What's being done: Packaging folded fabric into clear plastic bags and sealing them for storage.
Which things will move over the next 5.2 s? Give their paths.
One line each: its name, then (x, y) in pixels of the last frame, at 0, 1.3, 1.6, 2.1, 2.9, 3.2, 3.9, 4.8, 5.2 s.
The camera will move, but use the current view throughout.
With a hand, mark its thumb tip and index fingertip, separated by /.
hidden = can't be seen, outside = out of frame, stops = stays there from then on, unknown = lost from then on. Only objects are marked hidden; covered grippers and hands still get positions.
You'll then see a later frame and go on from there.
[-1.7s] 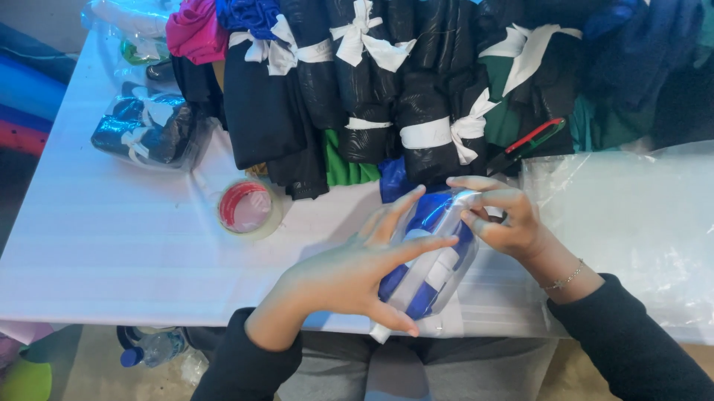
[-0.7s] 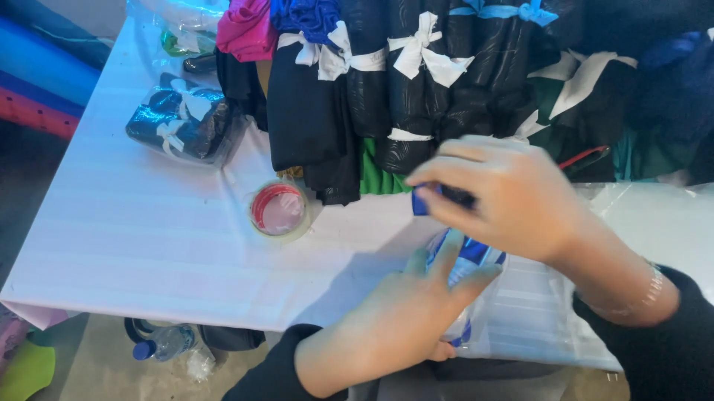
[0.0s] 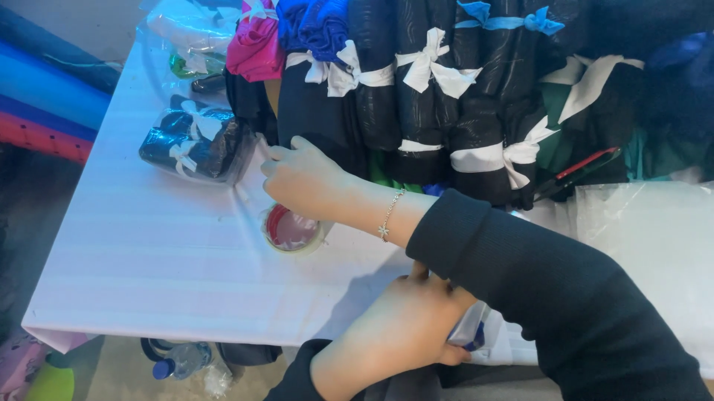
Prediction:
blue fabric bundle in clear plastic bag: (473, 317) (474, 318) (475, 293) (480, 284) (482, 275) (479, 276) (477, 275) (472, 277) (470, 276)
small piece of clear tape: hidden hidden (292, 183) (552, 265) (485, 316) (483, 316) (480, 306) hidden hidden
left hand: (460, 362)/(485, 278) (463, 362)/(486, 285) (469, 364)/(506, 278) (469, 368)/(505, 270) (465, 362)/(509, 258) (465, 359)/(519, 278) (465, 359)/(513, 277) (464, 360)/(506, 265) (465, 356)/(494, 245)
right hand: (293, 196)/(292, 197) (298, 207)/(308, 214) (306, 178)/(311, 177) (561, 269)/(564, 275) (500, 306)/(499, 306) (498, 304)/(495, 306) (496, 303)/(492, 307) (502, 332)/(497, 289) (510, 363)/(475, 316)

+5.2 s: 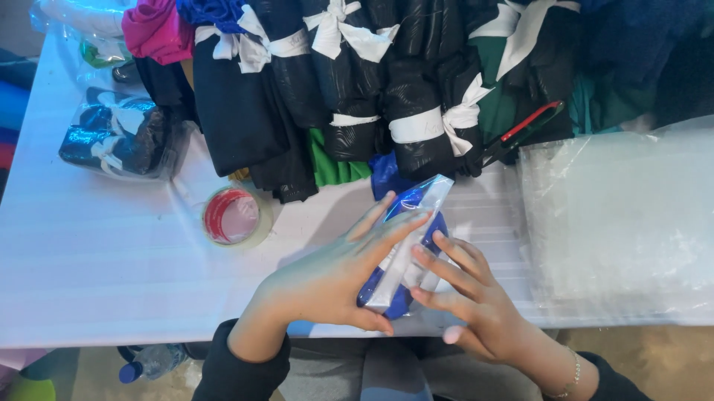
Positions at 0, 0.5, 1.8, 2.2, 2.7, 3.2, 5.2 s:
blue fabric bundle in clear plastic bag: (405, 251) (405, 251) (402, 252) (386, 253) (420, 196) (432, 201) (419, 209)
left hand: (400, 333)/(425, 217) (399, 336)/(427, 224) (397, 337)/(425, 223) (323, 232)/(356, 167) (371, 206)/(339, 123) (386, 181)/(396, 108) (463, 353)/(472, 287)
right hand: (446, 335)/(416, 291) (430, 333)/(402, 278) (458, 319)/(428, 264) (451, 273)/(441, 216) (452, 162)/(414, 109) (490, 126)/(455, 93) (423, 164)/(431, 139)

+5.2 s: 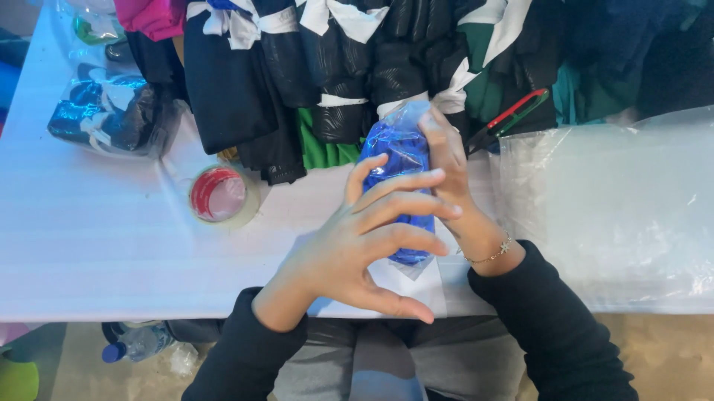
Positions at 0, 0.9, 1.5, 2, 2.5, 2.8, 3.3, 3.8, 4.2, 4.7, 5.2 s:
blue fabric bundle in clear plastic bag: (400, 184) (391, 182) (383, 180) (390, 167) (394, 178) (391, 180) (395, 182) (394, 178) (397, 178) (399, 178) (394, 199)
left hand: (434, 318)/(445, 254) (401, 265)/(414, 256) (409, 264)/(397, 252) (392, 227)/(411, 207) (429, 259)/(410, 219) (430, 251)/(408, 226) (432, 257)/(426, 245) (431, 243)/(421, 250) (428, 240)/(403, 205) (418, 245)/(414, 241) (408, 271)/(394, 252)
right hand: (408, 144)/(416, 120) (441, 117)/(420, 115) (417, 253)/(402, 229) (431, 248)/(426, 226) (460, 268)/(434, 233) (439, 282)/(429, 239) (450, 259)/(440, 251) (435, 243)/(439, 234) (426, 223)/(436, 212) (413, 213)/(418, 129) (399, 234)/(410, 151)

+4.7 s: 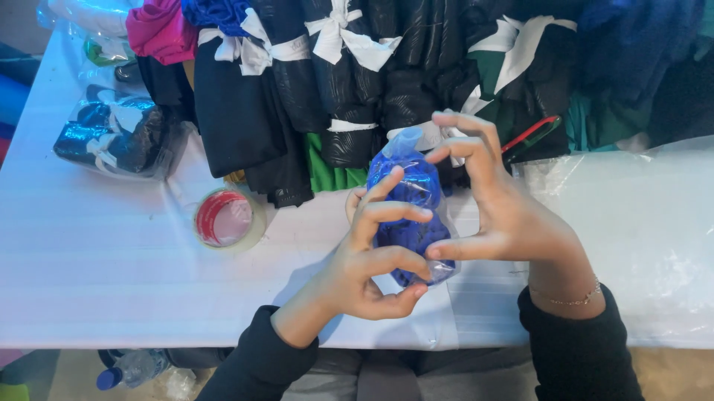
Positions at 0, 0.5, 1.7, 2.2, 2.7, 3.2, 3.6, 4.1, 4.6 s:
blue fabric bundle in clear plastic bag: (409, 214) (404, 236) (409, 216) (385, 219) (381, 221) (377, 219) (377, 219) (378, 217) (382, 230)
left hand: (429, 284)/(425, 279) (420, 313)/(404, 291) (415, 278)/(415, 244) (394, 274)/(345, 182) (388, 275)/(364, 198) (391, 270)/(382, 211) (392, 266)/(375, 204) (386, 272)/(349, 186) (387, 272)/(371, 211)
right hand: (425, 250)/(430, 165) (409, 271)/(422, 187) (266, 203)/(271, 212) (231, 182)/(230, 179) (232, 179)/(229, 181) (227, 196)/(228, 196) (232, 205)/(230, 204) (223, 204)/(232, 204) (321, 192)/(346, 193)

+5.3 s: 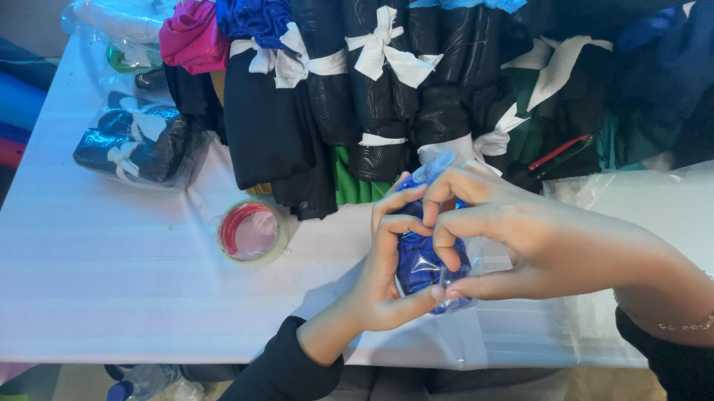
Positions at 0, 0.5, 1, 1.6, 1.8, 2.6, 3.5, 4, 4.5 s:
blue fabric bundle in clear plastic bag: (434, 239) (436, 239) (436, 239) (438, 239) (439, 240) (442, 235) (451, 237) stops
small piece of clear tape: (444, 284) (464, 297) (448, 285) (444, 280) hidden hidden hidden hidden hidden
left hand: (443, 285)/(428, 230) (444, 284)/(431, 230) (442, 283)/(433, 234) (450, 297)/(430, 233) (454, 301)/(429, 234) (457, 303)/(429, 234) stops
right hand: (446, 298)/(460, 276) (461, 314)/(476, 285) (446, 301)/(460, 275) (446, 299)/(460, 268) (444, 283)/(460, 264) (450, 246)/(475, 206) (453, 247)/(470, 168) (455, 286)/(470, 170) (463, 264)/(475, 164)

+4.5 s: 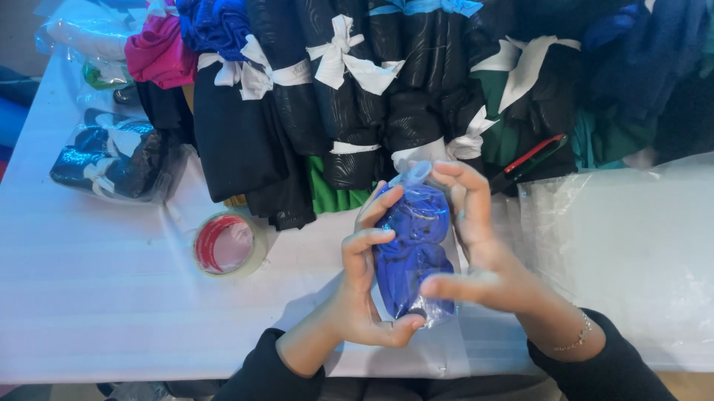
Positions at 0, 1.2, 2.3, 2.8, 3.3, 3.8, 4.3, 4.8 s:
blue fabric bundle in clear plastic bag: (415, 247) (439, 252) (439, 258) (455, 250) (409, 211) (382, 269) (439, 228) (430, 234)
left hand: (424, 317)/(394, 235) (392, 273)/(382, 203) (389, 275)/(400, 198) (374, 206)/(387, 194) (376, 250)/(340, 173) (386, 262)/(343, 177) (407, 308)/(429, 257) (412, 283)/(434, 274)
right hand: (425, 274)/(438, 170) (506, 210)/(433, 170) (459, 237)/(446, 178) (504, 224)/(490, 152) (505, 168)/(476, 126) (450, 228)/(450, 162) (481, 200)/(455, 158) (465, 196)/(437, 158)

